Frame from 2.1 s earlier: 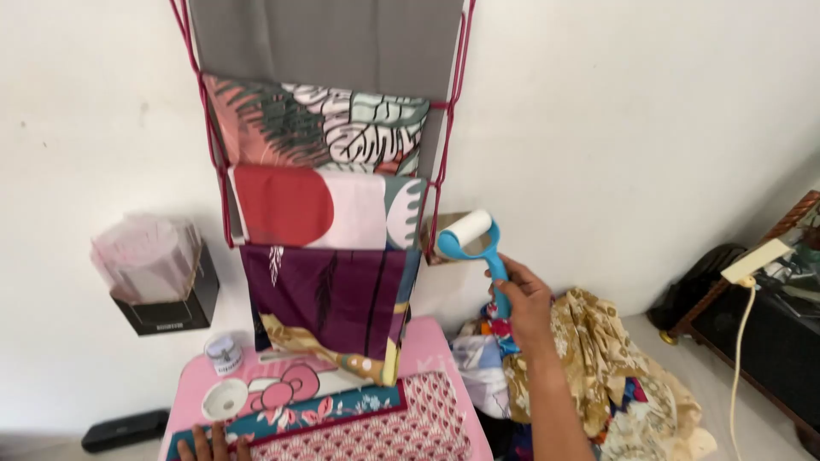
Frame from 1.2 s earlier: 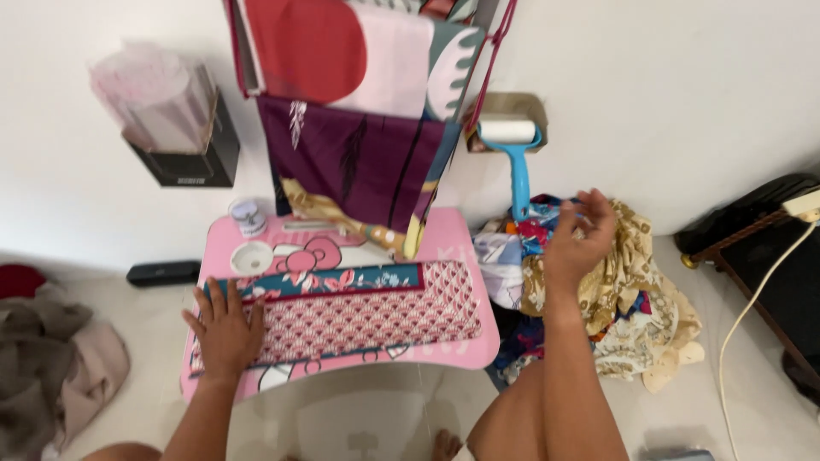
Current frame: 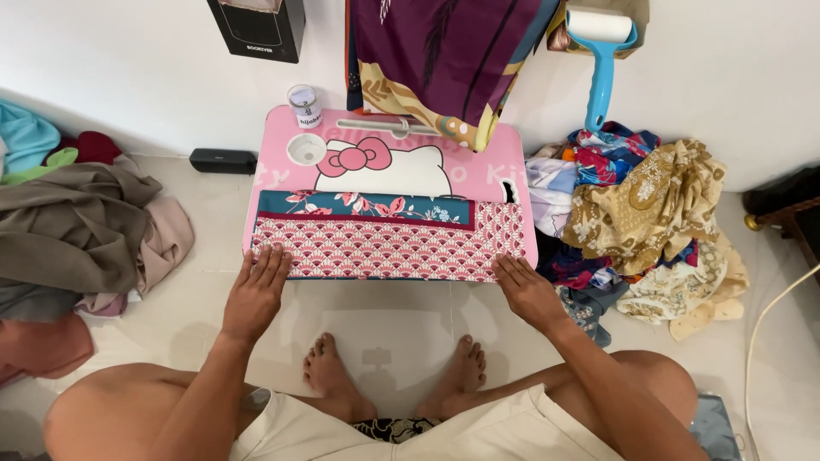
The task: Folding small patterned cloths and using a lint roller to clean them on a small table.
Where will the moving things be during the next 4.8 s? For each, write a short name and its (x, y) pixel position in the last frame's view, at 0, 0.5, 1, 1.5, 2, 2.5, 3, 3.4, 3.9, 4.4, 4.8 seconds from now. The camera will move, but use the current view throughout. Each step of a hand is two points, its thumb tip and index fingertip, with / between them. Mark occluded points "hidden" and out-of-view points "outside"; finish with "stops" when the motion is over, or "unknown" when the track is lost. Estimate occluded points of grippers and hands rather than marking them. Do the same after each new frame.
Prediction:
teal floral cloth with red-and-white border: (388, 237) (391, 239) (392, 236) (395, 235) (387, 225) (385, 223) (382, 220) (381, 224) stops
left hand: (279, 275)/(291, 254) (266, 280)/(283, 262) (267, 273)/(281, 261) (242, 241)/(249, 229) (262, 181)/(260, 177) (264, 168)/(256, 159) (304, 201)/(282, 178) (279, 196)/(257, 180) (256, 231)/(248, 236) (248, 236)/(245, 242) (253, 226)/(228, 220)
right hand: (497, 278)/(492, 265) (512, 281)/(501, 267) (525, 269)/(513, 259) (547, 238)/(542, 225) (522, 187)/(518, 177) (502, 189)/(504, 182) (461, 208)/(473, 185) stops

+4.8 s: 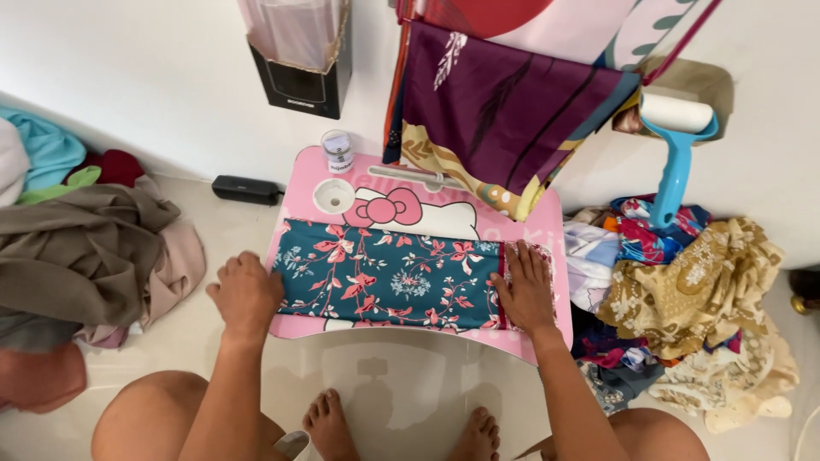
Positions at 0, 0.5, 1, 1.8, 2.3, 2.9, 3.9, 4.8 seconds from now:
blue lint roller: (678, 141) (678, 141) (678, 141) (670, 141) (440, 234) (279, 224) (258, 284) (276, 237)
left hand: (278, 275)/(254, 267) (414, 279)/(399, 241) (402, 281)/(389, 234) (450, 286)/(434, 253) (463, 277)/(445, 237) (440, 274)/(433, 253) (447, 278)/(428, 240) (441, 279)/(434, 259)
right hand: (492, 276)/(508, 248) (494, 286)/(504, 251) (553, 280)/(564, 254) (652, 176)/(676, 156) (467, 249)/(456, 226) (307, 228)/(291, 217) (300, 291)/(279, 275) (312, 240)/(296, 227)

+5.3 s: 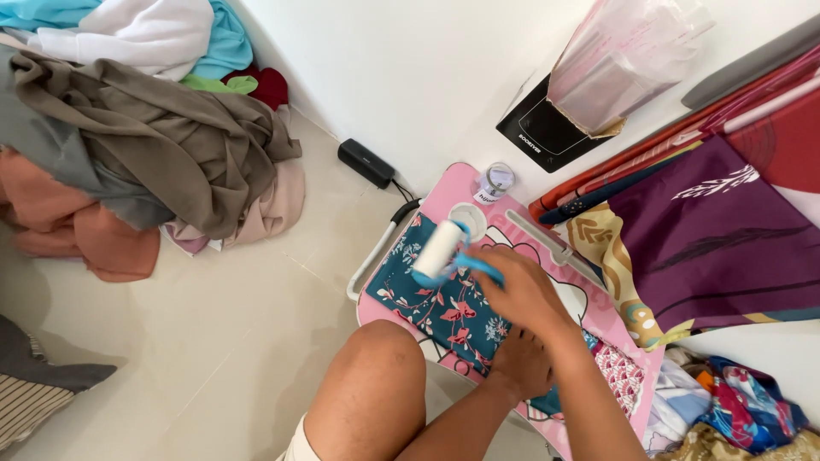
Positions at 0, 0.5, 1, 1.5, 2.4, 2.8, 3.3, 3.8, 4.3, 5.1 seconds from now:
blue lint roller: (457, 259) (435, 297) (500, 289) (440, 235) (532, 291) (638, 372) (600, 372) (598, 403) (615, 377) (581, 402)
left hand: (558, 366)/(553, 340) (557, 369)/(556, 322) (558, 366)/(553, 341) (566, 358)/(559, 329) (480, 266)/(470, 231) (483, 268)/(469, 231) (484, 267)/(471, 231) (478, 266)/(466, 230) (505, 302)/(495, 257) (491, 299)/(477, 258)
right hand: (480, 281)/(467, 254) (455, 317)/(443, 294) (517, 309)/(507, 283) (457, 246)/(445, 231) (548, 307)/(539, 289) (657, 388)/(660, 369) (618, 392)/(608, 369) (616, 426)/(603, 404) (631, 401)/(626, 378) (601, 422)/(590, 400)

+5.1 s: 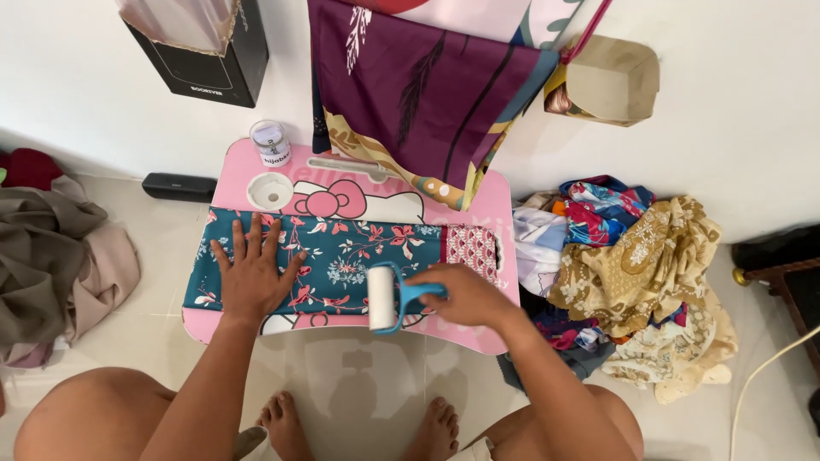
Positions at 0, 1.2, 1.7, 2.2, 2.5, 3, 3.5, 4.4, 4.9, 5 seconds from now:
blue lint roller: (405, 293) (506, 247) (411, 294) (464, 256) (463, 243) (405, 274) (512, 288) (513, 256) (646, 100) (638, 112)
right hand: (429, 300)/(413, 287) (520, 253)/(509, 241) (433, 303)/(420, 290) (486, 265)/(474, 251) (483, 248)/(471, 237) (430, 280)/(417, 266) (530, 293)/(517, 282) (538, 267)/(525, 247) (634, 152)/(661, 115) (625, 154)/(649, 123)

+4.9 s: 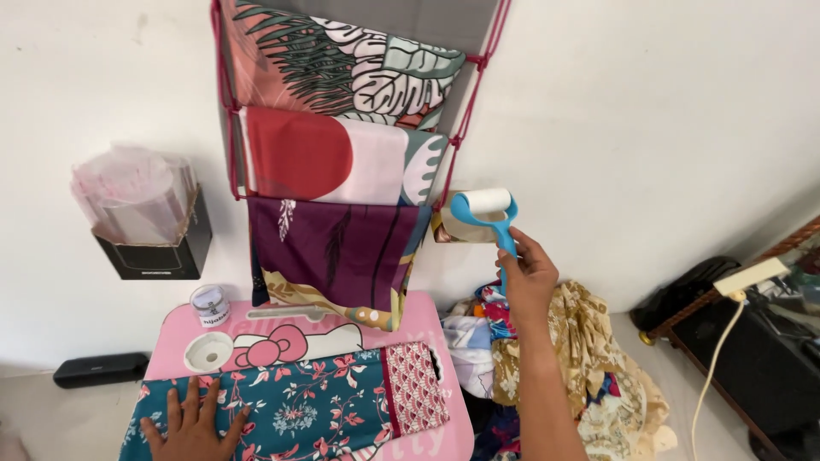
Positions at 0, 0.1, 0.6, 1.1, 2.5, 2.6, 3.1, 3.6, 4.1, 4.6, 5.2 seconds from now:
blue lint roller: (497, 224) (496, 231) (483, 231) (481, 243) stops
teal floral cloth with red-and-white border: (293, 412) (293, 412) (293, 412) (293, 412) (301, 413) (300, 409) (287, 412) (304, 406) (314, 409) (311, 395) (372, 382)
left hand: (248, 413)/(215, 385) (249, 413)/(217, 385) (245, 410)/(213, 380) (241, 400)/(204, 377) outside outside (167, 420)/(162, 423) (244, 377)/(241, 378) (260, 387)/(264, 386) (348, 454)/(341, 430) outside/(349, 433)
right hand: (502, 258)/(511, 231) (499, 260)/(507, 237) (483, 256)/(494, 234) (496, 259)/(524, 243) (286, 382)/(297, 352) (290, 374)/(301, 346) (303, 368)/(311, 343) (253, 341)/(256, 349) (224, 376)/(247, 375) (283, 343)/(279, 352) (408, 343)/(406, 346)

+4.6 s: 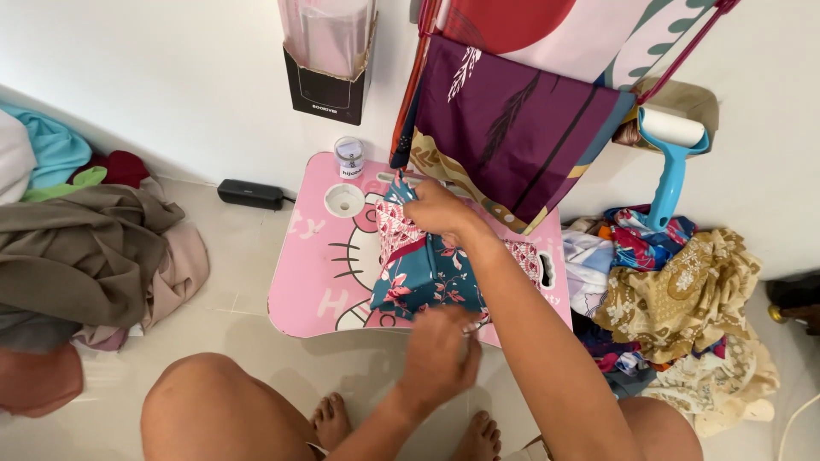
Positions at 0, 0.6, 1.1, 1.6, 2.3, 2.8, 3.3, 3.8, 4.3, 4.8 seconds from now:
teal floral cloth with red-and-white border: (442, 266) (480, 274) (467, 277) (467, 278) (466, 277) (471, 278) (474, 275) (475, 278) (473, 285) (472, 285)
left hand: (469, 328)/(470, 305) (469, 346)/(448, 312) (444, 347)/(439, 314) (422, 338)/(430, 312) (423, 341)/(434, 313) (425, 345)/(439, 312) (431, 345)/(445, 312) (433, 355)/(452, 319) (446, 312)/(455, 296) (444, 295)/(436, 263)
right hand: (414, 212)/(409, 220) (527, 249)/(522, 251) (512, 276)/(528, 252) (530, 260)/(527, 261) (519, 292)/(543, 250) (523, 295)/(544, 254) (529, 303)/(550, 253) (534, 302)/(548, 258) (524, 283)/(535, 278) (535, 280)/(535, 279)

